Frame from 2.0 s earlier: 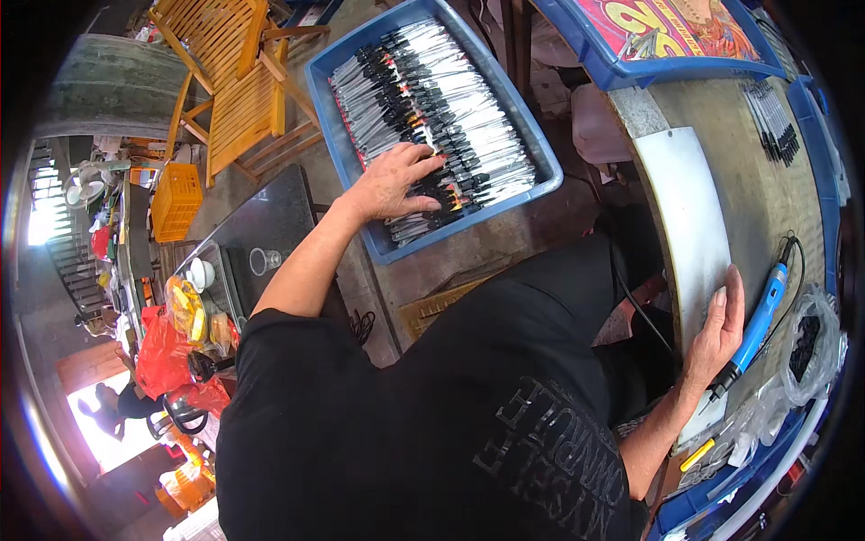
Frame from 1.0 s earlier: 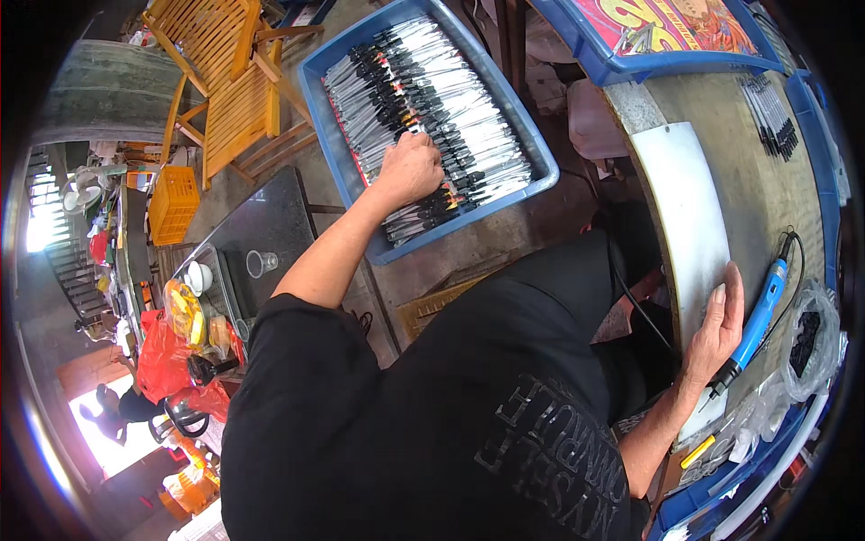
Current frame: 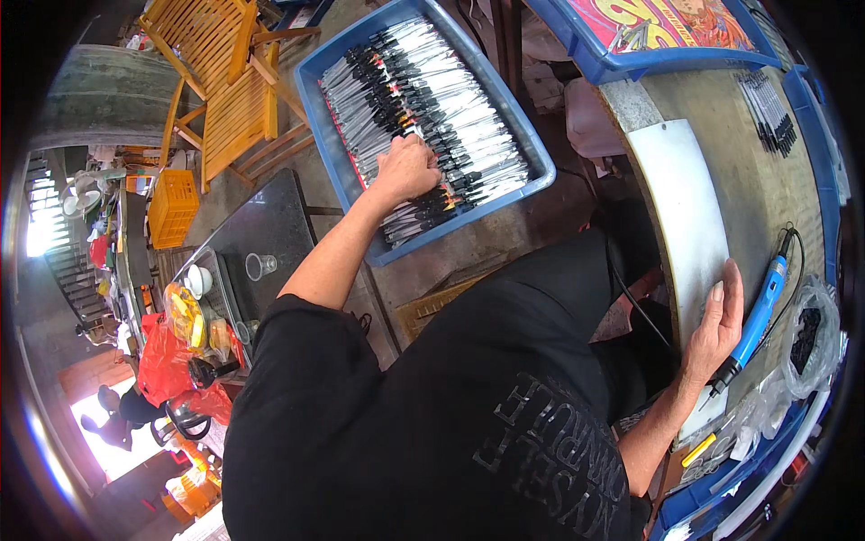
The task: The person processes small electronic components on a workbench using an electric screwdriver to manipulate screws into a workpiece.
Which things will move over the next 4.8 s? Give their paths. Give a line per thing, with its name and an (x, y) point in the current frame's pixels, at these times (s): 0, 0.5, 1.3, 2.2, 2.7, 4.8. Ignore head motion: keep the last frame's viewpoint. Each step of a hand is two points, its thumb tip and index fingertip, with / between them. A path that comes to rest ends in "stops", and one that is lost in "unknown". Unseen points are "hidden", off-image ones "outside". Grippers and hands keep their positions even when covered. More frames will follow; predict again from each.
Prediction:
left hand: (434, 174)/(428, 168) (436, 170)/(431, 170) (435, 181)/(434, 181) (454, 181)/(449, 176) (420, 164)/(417, 158) (417, 128)/(416, 123)

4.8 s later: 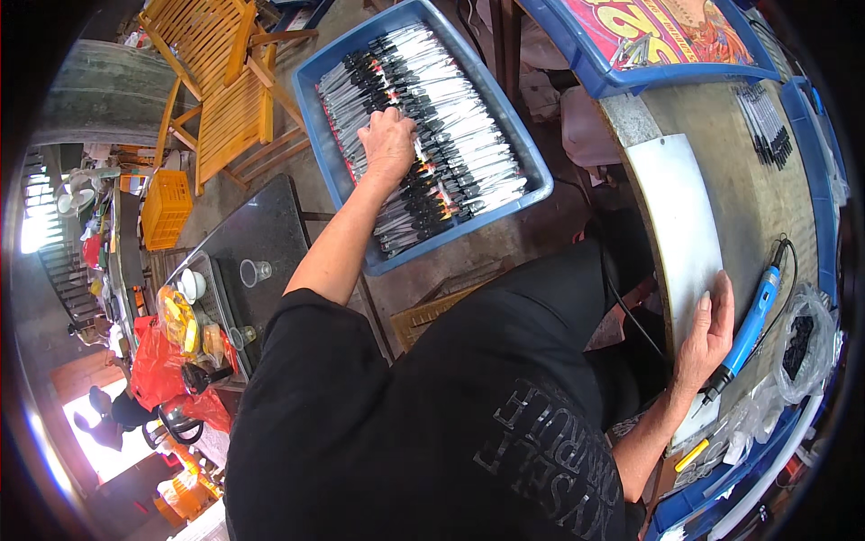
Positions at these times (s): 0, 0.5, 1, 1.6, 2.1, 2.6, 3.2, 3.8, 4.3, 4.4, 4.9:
left hand: (414, 136)/(413, 131) (411, 132)/(412, 130) (412, 132)/(410, 125) (414, 132)/(413, 128) (417, 131)/(415, 130) (419, 125)/(413, 126) (414, 126)/(405, 125) (412, 124)/(407, 120) (399, 142)/(407, 135) (404, 149)/(413, 143) (417, 154)/(415, 148)

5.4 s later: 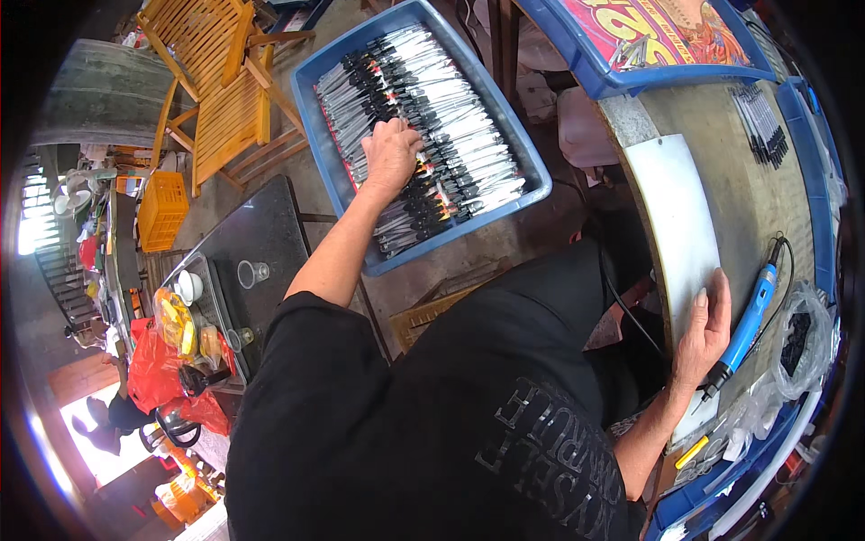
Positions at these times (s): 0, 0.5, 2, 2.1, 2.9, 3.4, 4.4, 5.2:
blue electric screwdriver: (750, 323) (750, 323) (750, 323) (750, 323) (753, 318) (745, 302) (761, 401) (752, 399)
left hand: (420, 145)/(419, 143) (420, 147)/(415, 144) (398, 185)/(423, 175) (397, 183)/(421, 174) (512, 206)/(544, 196) (543, 233)/(576, 229) (724, 220)/(743, 225) (748, 270)/(765, 248)

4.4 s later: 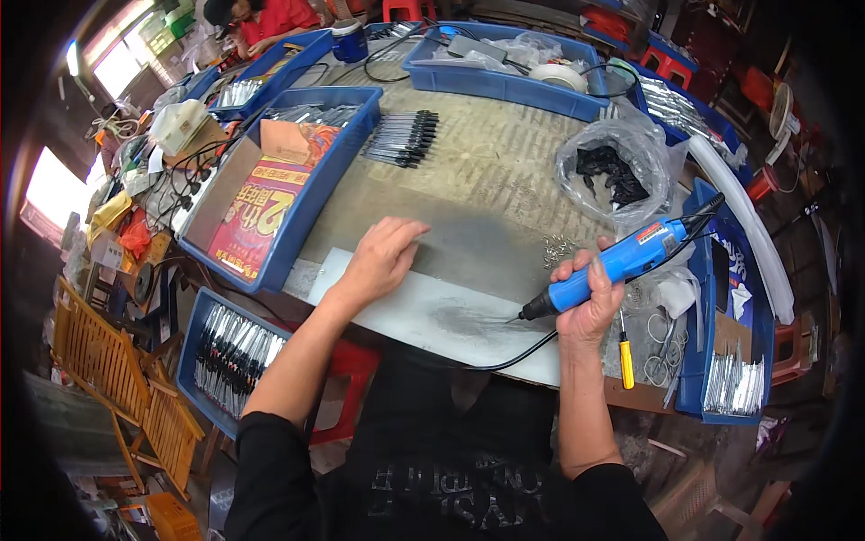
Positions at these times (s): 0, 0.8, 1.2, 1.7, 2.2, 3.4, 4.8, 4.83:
blue electric screwdriver: (611, 268) (604, 281) (599, 282) (606, 289) (634, 361) (639, 362) stops
pinch of tiny metal parts: hidden hidden hidden hidden hidden (635, 298) (583, 197) (569, 191)
left hand: (413, 246)/(426, 229) (497, 225)/(497, 192) (498, 221)/(500, 189) (537, 228)/(545, 218) (613, 293)/(615, 291) (626, 298)/(627, 292) (582, 209)/(583, 209) (565, 198)/(566, 197)
right hand: (596, 260)/(601, 237) (584, 274)/(593, 254) (576, 273)/(585, 256) (581, 283)/(597, 261) (599, 352)/(629, 322) (615, 356)/(634, 324) stops

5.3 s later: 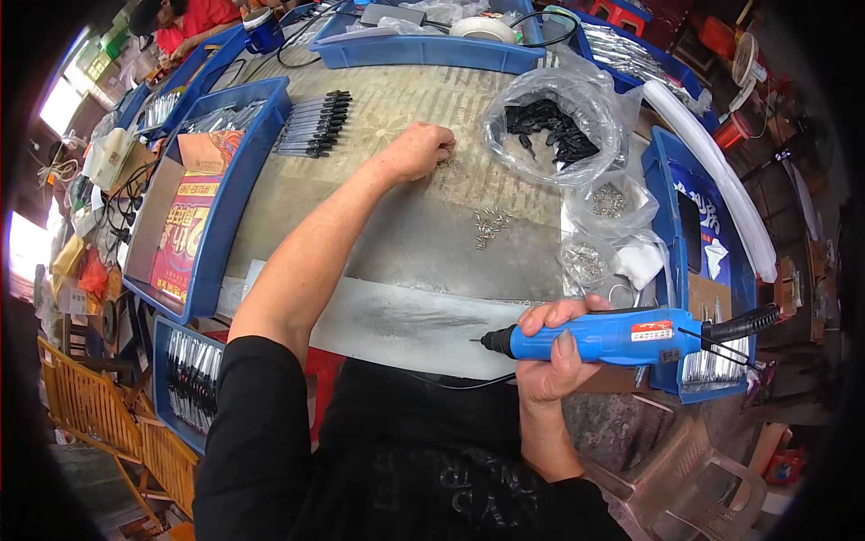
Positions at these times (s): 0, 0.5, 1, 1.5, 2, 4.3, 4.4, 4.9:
blue electric screwdriver: (595, 338) (589, 271) (573, 203) (571, 214) stops
left hand: (446, 154)/(447, 149) (441, 151)/(442, 144) (435, 155)/(435, 148) (406, 157)/(410, 149) (424, 233)/(426, 187) (407, 244)/(409, 199) (407, 245)/(409, 200) (404, 241)/(402, 198)
right hand: (562, 336)/(598, 289) (554, 261)/(590, 217) (540, 184)/(569, 162) (543, 201)/(564, 175) stops

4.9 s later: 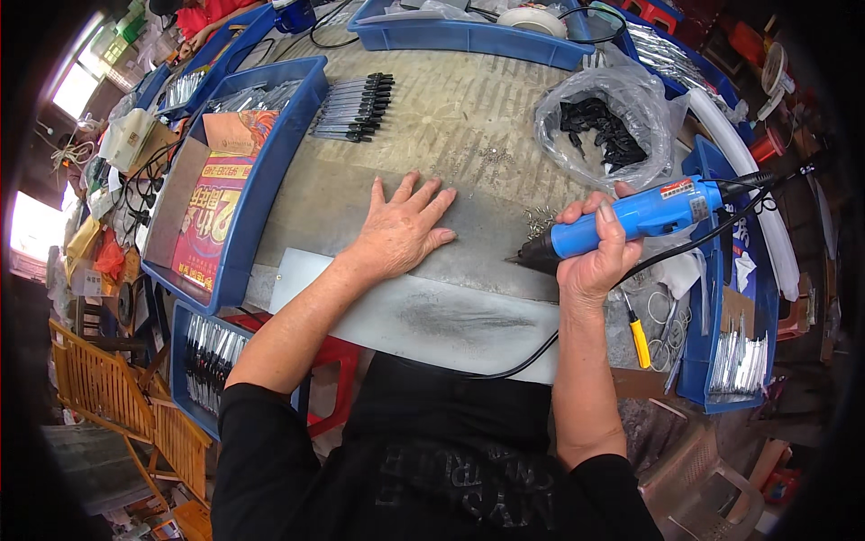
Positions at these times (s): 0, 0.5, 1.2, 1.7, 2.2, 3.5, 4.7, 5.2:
clear pen with black grip: (342, 137) (342, 137) (342, 137) (342, 137) (342, 137) (343, 141) (391, 185) (389, 178)
left hand: (449, 235)/(449, 189) (454, 224)/(451, 181) (463, 220)/(462, 178) (472, 229)/(473, 183) (462, 219)/(461, 176) (354, 130)/(356, 116) (385, 184)/(392, 177) (398, 183)/(400, 175)

